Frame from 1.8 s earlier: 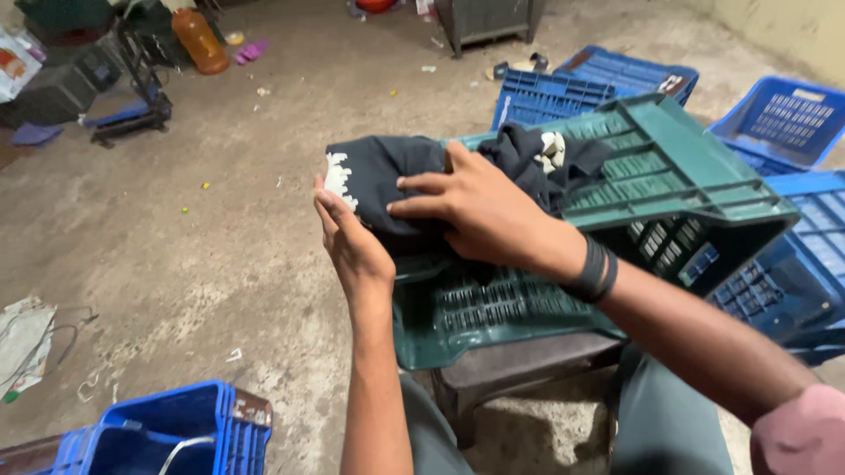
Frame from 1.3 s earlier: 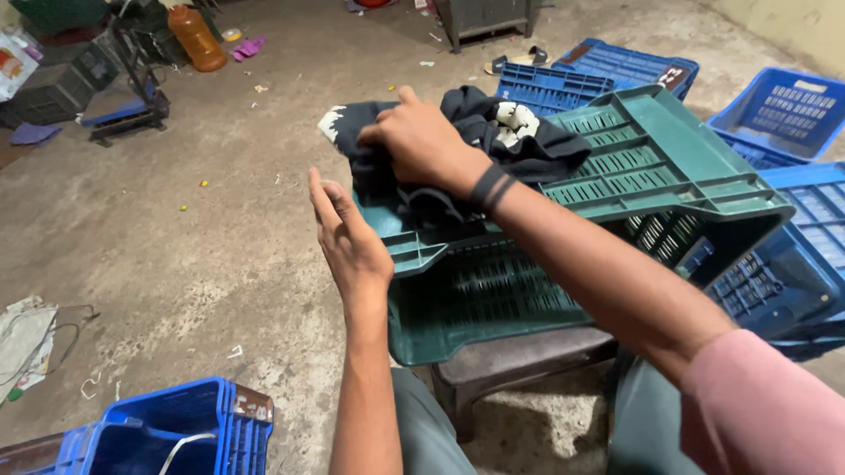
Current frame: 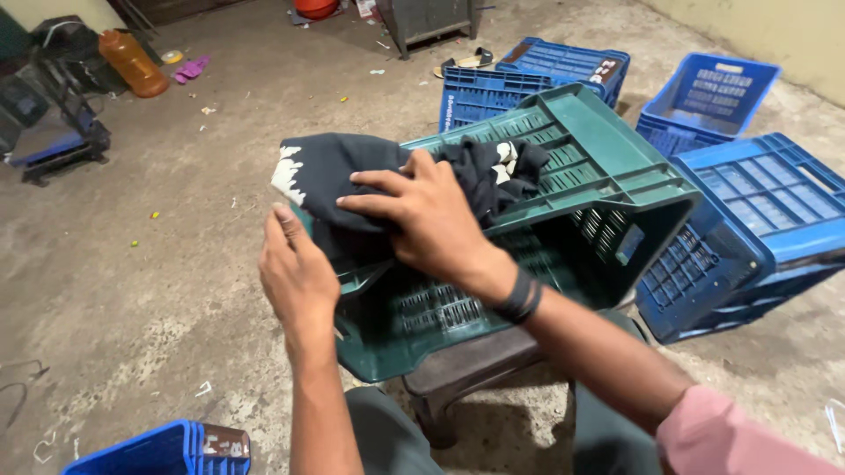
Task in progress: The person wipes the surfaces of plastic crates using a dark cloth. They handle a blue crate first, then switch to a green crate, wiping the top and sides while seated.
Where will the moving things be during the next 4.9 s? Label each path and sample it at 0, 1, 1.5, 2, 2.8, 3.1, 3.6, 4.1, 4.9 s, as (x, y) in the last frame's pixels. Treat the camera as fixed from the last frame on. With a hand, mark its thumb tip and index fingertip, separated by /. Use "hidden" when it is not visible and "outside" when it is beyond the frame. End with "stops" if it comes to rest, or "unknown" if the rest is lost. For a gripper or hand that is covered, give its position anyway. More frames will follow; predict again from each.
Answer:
green plastic crate: (515, 231) (484, 238) (476, 236) (466, 235) (510, 224) (503, 222) (507, 227) (468, 236) (473, 235)
dark cloth with white print: (403, 185) (527, 113) (439, 139) (570, 101) (392, 185) (401, 177) (387, 189) (569, 120) (473, 155)
left hand: (285, 204)/(289, 204) (332, 195)/(300, 198) (336, 213)/(305, 210) (339, 210)/(310, 209) (245, 218)/(236, 194) (249, 214)/(247, 186) (234, 217)/(216, 187) (255, 213)/(241, 189) (313, 198)/(277, 194)
right hand: (403, 221)/(345, 198) (450, 134)/(427, 106) (431, 136)/(392, 105) (552, 71)/(538, 38) (333, 232)/(299, 219) (345, 203)/(316, 193) (358, 224)/(303, 213) (593, 164)/(540, 120) (491, 193)/(429, 172)

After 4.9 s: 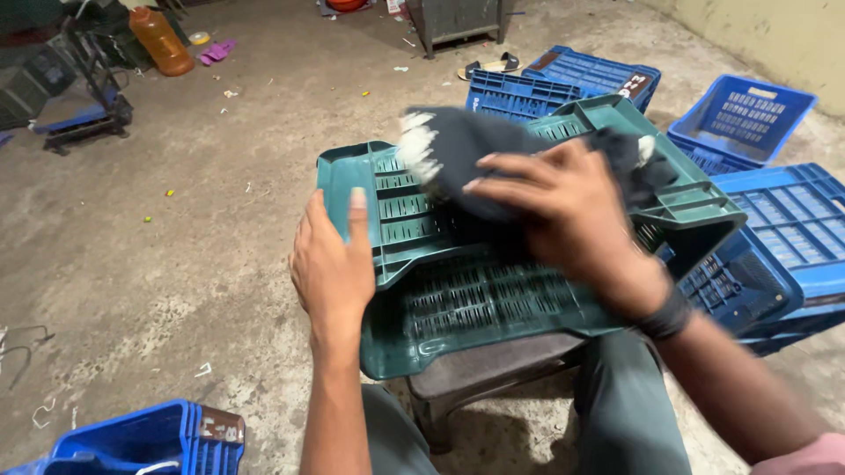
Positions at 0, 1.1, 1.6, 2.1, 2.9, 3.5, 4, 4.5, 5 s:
green plastic crate: (508, 251) (517, 251) (510, 247) (512, 243) (514, 241) (520, 249) (514, 238) (517, 236) (512, 229)
dark cloth with white print: (522, 172) (529, 149) (536, 151) (560, 140) (566, 137) (496, 143) (569, 133) (484, 139) (543, 127)
left hand: (357, 197)/(320, 189) (419, 176)/(391, 159) (424, 184)/(397, 164) (414, 178)/(396, 166) (405, 172)/(378, 147) (412, 173)/(382, 143) (414, 171)/(383, 139) (412, 169)/(369, 130) (417, 169)/(378, 136)
right hand: (534, 211)/(477, 184) (540, 182)/(491, 141) (482, 165)/(446, 127) (568, 158)/(525, 117) (581, 185)/(535, 141) (449, 177)/(412, 153) (589, 182)/(548, 124) (466, 178)/(421, 145) (521, 131)/(490, 90)

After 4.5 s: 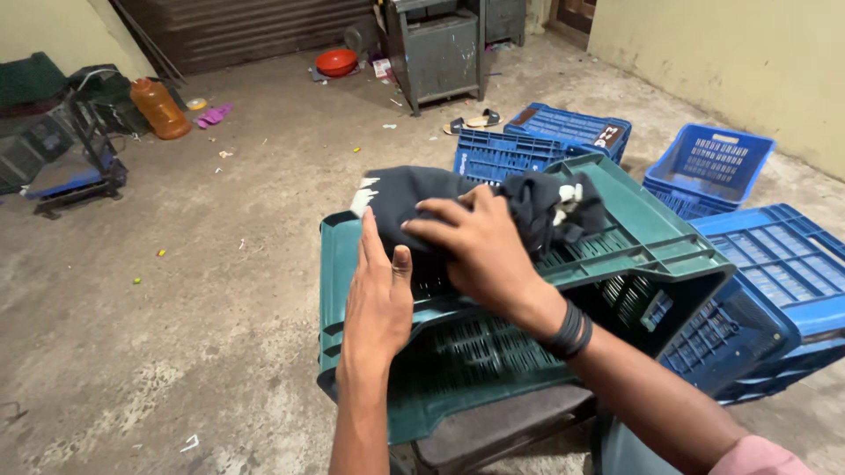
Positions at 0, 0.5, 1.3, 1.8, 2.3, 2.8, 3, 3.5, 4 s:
green plastic crate: (515, 303) (509, 295) (508, 297) (511, 312) (500, 325) (514, 309) (532, 319) (519, 308) (530, 311)
dark cloth with white print: (475, 211) (530, 194) (513, 199) (467, 202) (616, 188) (511, 203) (409, 236) (570, 229) (515, 239)
left hand: (410, 245)/(366, 206) (414, 243)/(374, 210) (409, 251)/(359, 209) (400, 257)/(336, 220) (340, 258)/(310, 229) (324, 269)/(311, 246) (324, 278)/(296, 252) (286, 283)/(275, 263) (324, 277)/(303, 253)
right hand: (461, 247)/(416, 219) (509, 199)/(477, 163) (461, 215)/(431, 183) (460, 199)/(431, 175) (628, 170)/(609, 138) (447, 196)/(420, 171) (364, 239)/(329, 220) (591, 254)/(537, 230) (483, 281)/(437, 258)

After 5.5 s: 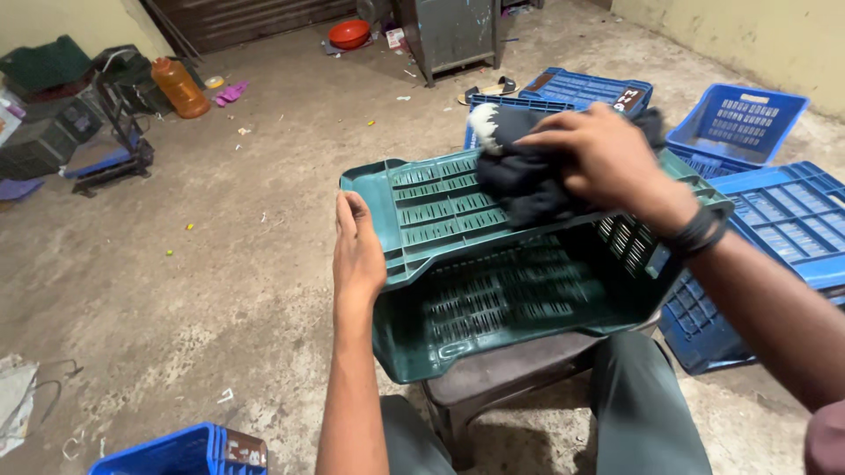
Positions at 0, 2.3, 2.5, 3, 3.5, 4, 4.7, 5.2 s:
green plastic crate: (522, 244) (503, 184) (517, 206) (511, 241) (507, 242) (497, 240) (522, 230) (518, 233)
dark cloth with white print: (548, 158) (778, 286) (787, 209) (712, 199) (709, 183) (645, 131) (647, 107) (693, 153)
left hand: (355, 198)/(343, 190) (218, 282)/(333, 250) (240, 237)/(300, 206) (302, 257)/(332, 233) (561, 199)/(526, 166) (598, 230)/(534, 183) (597, 250)/(543, 176) (584, 237)/(540, 175)
right hand: (569, 173)/(519, 149) (750, 210)/(732, 195) (782, 175)/(768, 143) (704, 151)/(697, 145) (680, 208)/(662, 162) (613, 125)/(585, 91) (629, 96)/(598, 65) (682, 186)/(619, 156)

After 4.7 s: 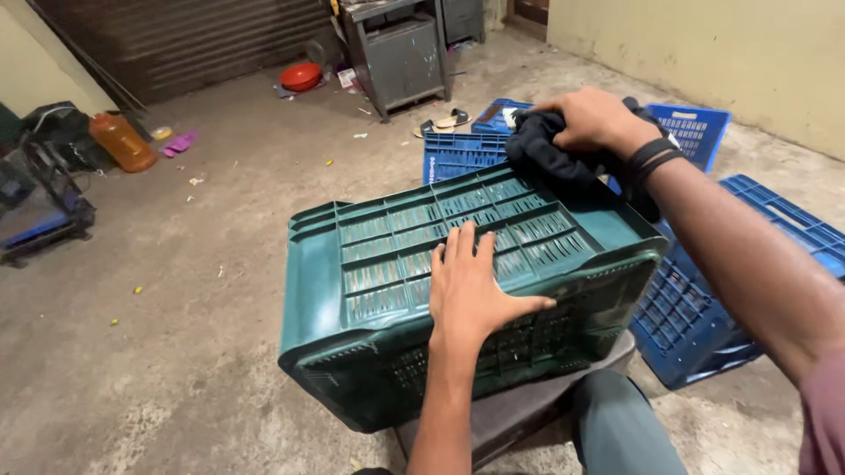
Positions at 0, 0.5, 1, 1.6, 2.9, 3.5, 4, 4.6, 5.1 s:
green plastic crate: (469, 290) (464, 295) (448, 318) (455, 313) (463, 302) (470, 307) (472, 312) (480, 293) (473, 315)
dark cloth with white print: (574, 148) (621, 201) (535, 191) (488, 233) (483, 233) (483, 223) (540, 196) (369, 285) (531, 206)
left hand: (546, 304)/(483, 231) (530, 294)/(480, 229) (417, 296)/(378, 256) (411, 309)/(379, 259) (389, 289)/(370, 261) (332, 251)/(317, 236) (322, 265)/(301, 245) (254, 276)/(303, 271) (274, 277)/(291, 262)
right hand: (556, 139)/(522, 111) (617, 233)/(552, 210) (488, 190)/(454, 164) (501, 240)/(476, 186) (478, 274)/(437, 251) (434, 252)/(399, 230) (544, 219)/(528, 169) (346, 310)/(315, 263) (546, 237)/(523, 194)

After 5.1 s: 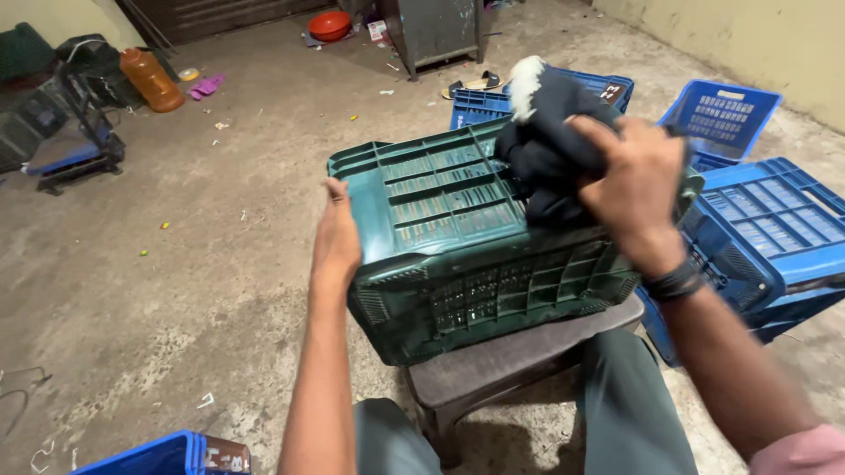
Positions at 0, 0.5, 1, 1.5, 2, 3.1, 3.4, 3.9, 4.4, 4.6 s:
green plastic crate: (502, 244) (517, 225) (512, 224) (517, 228) (514, 234) (503, 237) (499, 243) (442, 253) (477, 256) (476, 246)
dark cloth with white print: (574, 139) (416, 206) (394, 147) (412, 184) (456, 137) (437, 160) (603, 114) (503, 159) (560, 127) (536, 132)
left hand: (328, 182)/(339, 178) (304, 193)/(333, 191) (296, 191)/(299, 178) (300, 184)/(290, 176) (348, 214)/(339, 194) (338, 224)/(332, 193) (338, 222)/(333, 195) (389, 197)/(381, 174) (341, 222)/(326, 215) (366, 209)/(336, 192)
right hand: (584, 171)/(569, 124) (409, 250)/(366, 206) (362, 150)/(333, 136) (401, 198)/(359, 187) (462, 138)/(442, 104) (452, 178)/(421, 149) (610, 114)/(594, 80) (515, 192)/(486, 150) (571, 146)/(548, 108) (544, 149)/(521, 110)

